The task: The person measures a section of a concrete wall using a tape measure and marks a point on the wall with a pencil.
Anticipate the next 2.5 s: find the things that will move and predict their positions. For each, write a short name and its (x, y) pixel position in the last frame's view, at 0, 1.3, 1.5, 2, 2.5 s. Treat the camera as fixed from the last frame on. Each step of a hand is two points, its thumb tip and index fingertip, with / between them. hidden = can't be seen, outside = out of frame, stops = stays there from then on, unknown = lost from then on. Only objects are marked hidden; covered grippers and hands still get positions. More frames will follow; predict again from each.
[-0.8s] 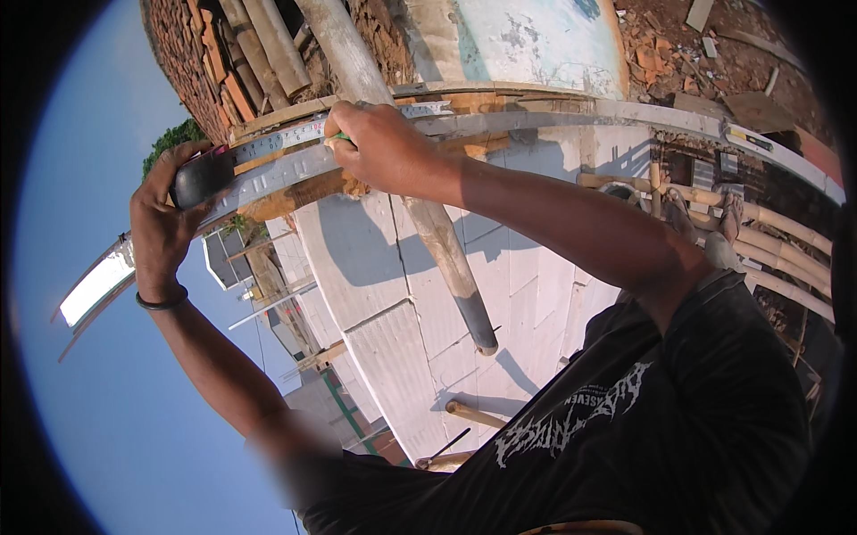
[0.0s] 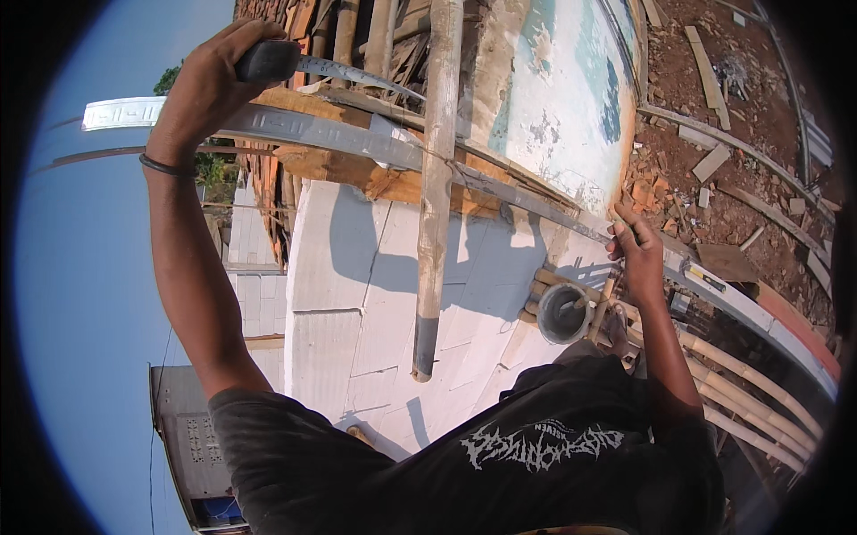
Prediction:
black tape measure: (268, 62) (587, 333) (596, 316) (597, 329) (584, 335)
left hand: (276, 74)/(287, 35) (594, 346)/(594, 319) (599, 334)/(598, 307) (598, 347)/(597, 321) (597, 358)/(590, 323)
right hand: (621, 224)/(617, 209) (697, 261)/(696, 261) (666, 253)/(665, 256) (627, 311)/(625, 301) (617, 338)/(610, 317)

